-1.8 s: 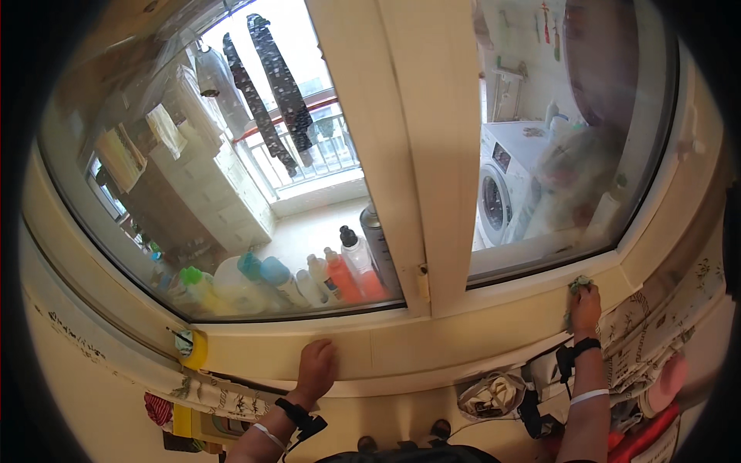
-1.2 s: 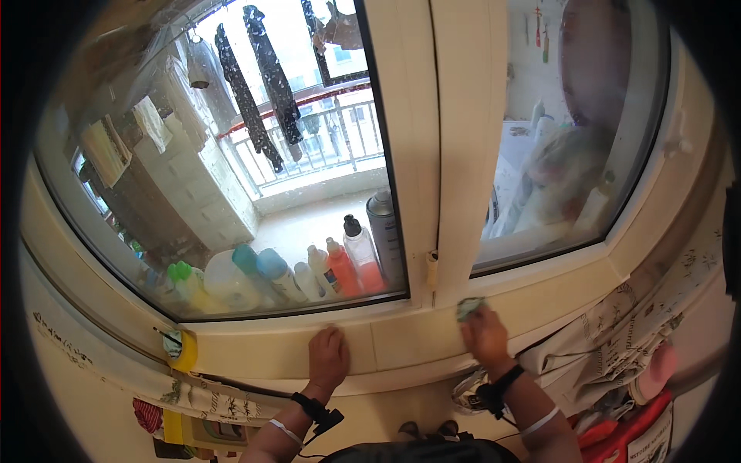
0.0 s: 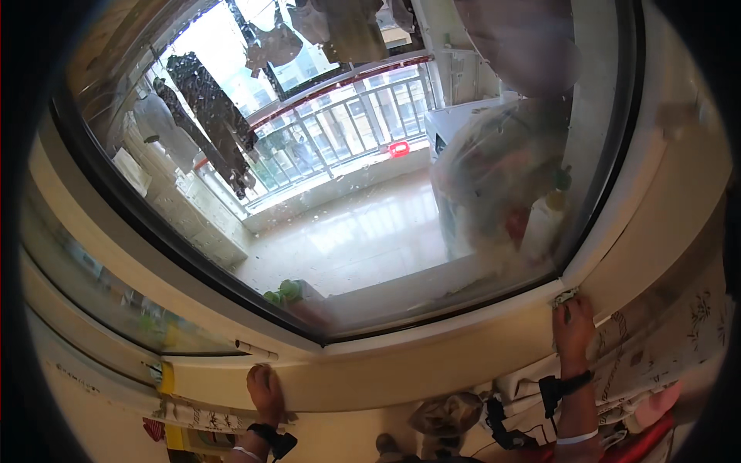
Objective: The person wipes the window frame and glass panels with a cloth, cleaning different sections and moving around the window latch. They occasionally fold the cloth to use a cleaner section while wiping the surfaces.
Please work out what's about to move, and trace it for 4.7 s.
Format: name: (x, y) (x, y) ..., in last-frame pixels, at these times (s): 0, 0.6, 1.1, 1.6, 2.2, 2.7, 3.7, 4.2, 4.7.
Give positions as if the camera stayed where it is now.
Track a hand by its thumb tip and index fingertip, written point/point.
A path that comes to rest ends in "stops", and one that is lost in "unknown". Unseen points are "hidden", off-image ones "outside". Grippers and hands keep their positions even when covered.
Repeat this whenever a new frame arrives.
light green cleaning cloth: (565, 297) (564, 300) (520, 312) (491, 326) (482, 328) (550, 273) (361, 331) (357, 366) (392, 369)
right hand: (562, 306)/(566, 300) (571, 308)/(573, 293) (511, 324)/(523, 309) (480, 344)/(497, 325) (490, 345)/(487, 329) (558, 286)/(561, 267) (363, 340)/(363, 331) (372, 367)/(364, 361) (378, 393)/(387, 366)

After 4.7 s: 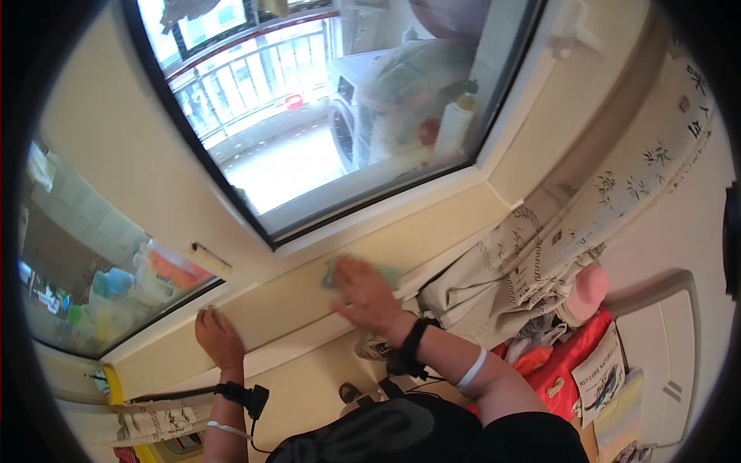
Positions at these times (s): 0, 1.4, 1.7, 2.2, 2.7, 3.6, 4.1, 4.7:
light green cleaning cloth: (343, 272) (366, 255) (457, 203) (342, 263) (408, 228) (405, 231) (263, 300) (247, 311)
left hand: (220, 315)/(210, 306) (217, 315)/(208, 307) (217, 309)/(207, 300) (219, 313)/(209, 305) (221, 312)/(211, 304) (226, 315)/(214, 306) (214, 335)/(202, 322) outside
right hand: (335, 302)/(338, 269) (362, 288)/(369, 251) (445, 220)/(463, 200) (343, 289)/(345, 257) (403, 249)/(414, 220) (394, 254)/(411, 226) (285, 311)/(274, 294) (272, 338)/(246, 309)

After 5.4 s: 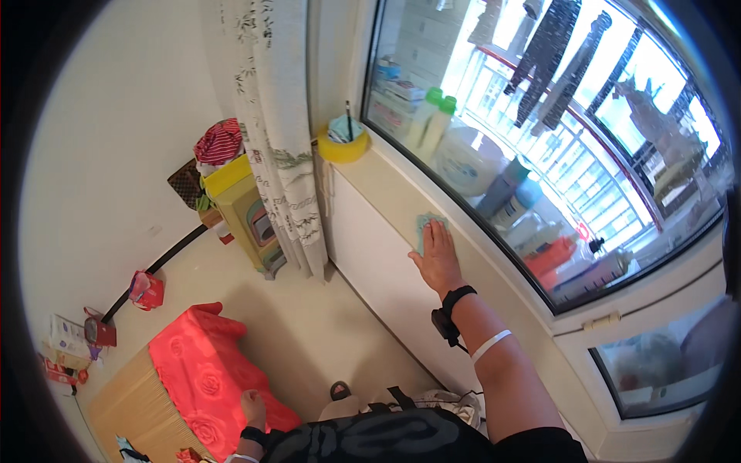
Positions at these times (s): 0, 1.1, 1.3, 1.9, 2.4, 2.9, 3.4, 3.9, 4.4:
light green cleaning cloth: (430, 226) (404, 210) (466, 272) (385, 192) (395, 204) (470, 263) (392, 187) (380, 189) (409, 220)
left hand: (255, 394)/(254, 390) (263, 413)/(262, 412) (264, 397)/(264, 397) (275, 415)/(276, 417) (282, 432)/(282, 434) (282, 384)/(283, 386) (277, 429)/(273, 431) (284, 434)/(282, 437) (277, 414)/(277, 417)
right hand: (410, 252)/(427, 223) (393, 236)/(405, 206) (455, 301)/(465, 269) (377, 217)/(383, 188) (390, 229)/(395, 199) (459, 288)/(469, 259) (378, 205)/(391, 180) (363, 210)/(381, 184) (409, 237)/(410, 209)

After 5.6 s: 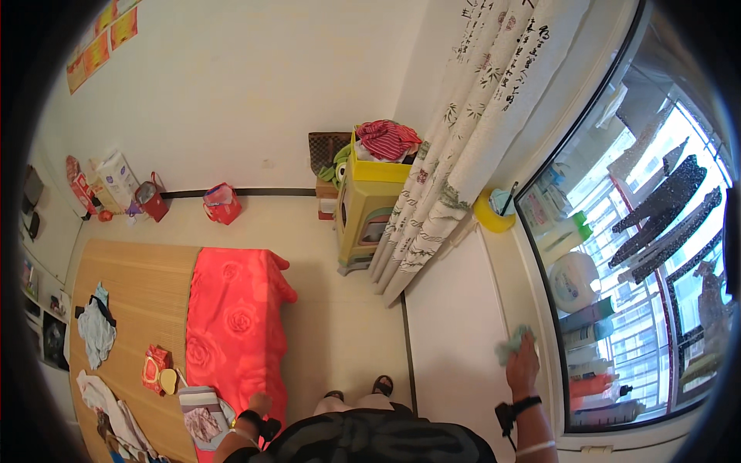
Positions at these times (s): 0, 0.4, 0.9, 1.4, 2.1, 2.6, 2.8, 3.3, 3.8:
light green cleaning cloth: (513, 344) (522, 333) (497, 249) (519, 292) (516, 307) (496, 246) (494, 249) (522, 359) (513, 301)
left hand: (269, 400)/(265, 400) (284, 384)/(283, 386) (273, 412)/(271, 413) (270, 401)/(266, 402) (275, 392)/(272, 391) (273, 409)/(274, 411) (276, 412)/(273, 412) (264, 375)/(262, 373) (265, 388)/(265, 387)
right hand: (513, 349)/(524, 332) (508, 335)/(530, 322) (485, 252)/(503, 240) (507, 300)/(522, 286) (499, 317)/(521, 301) (481, 255)/(501, 240) (480, 259)/(499, 244) (500, 373)/(526, 355) (488, 312)/(516, 296)

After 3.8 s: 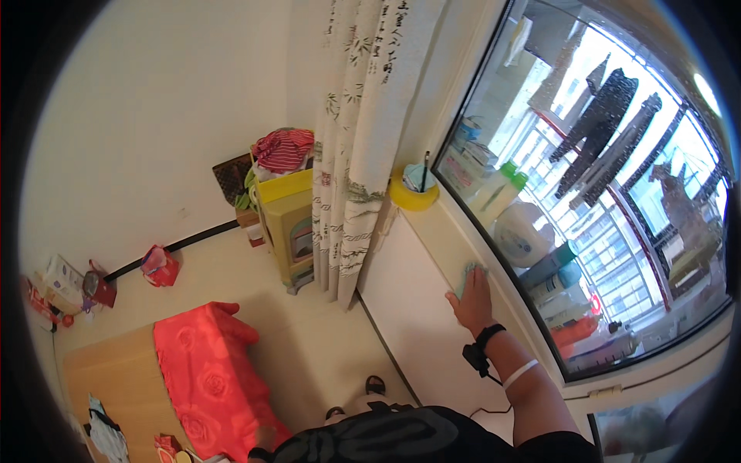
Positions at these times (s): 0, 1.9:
light green cleaning cloth: (470, 274) (443, 232)
left hand: (272, 430)/(272, 428) (267, 395)/(265, 397)
right hand: (448, 293)/(472, 268) (427, 250)/(446, 226)

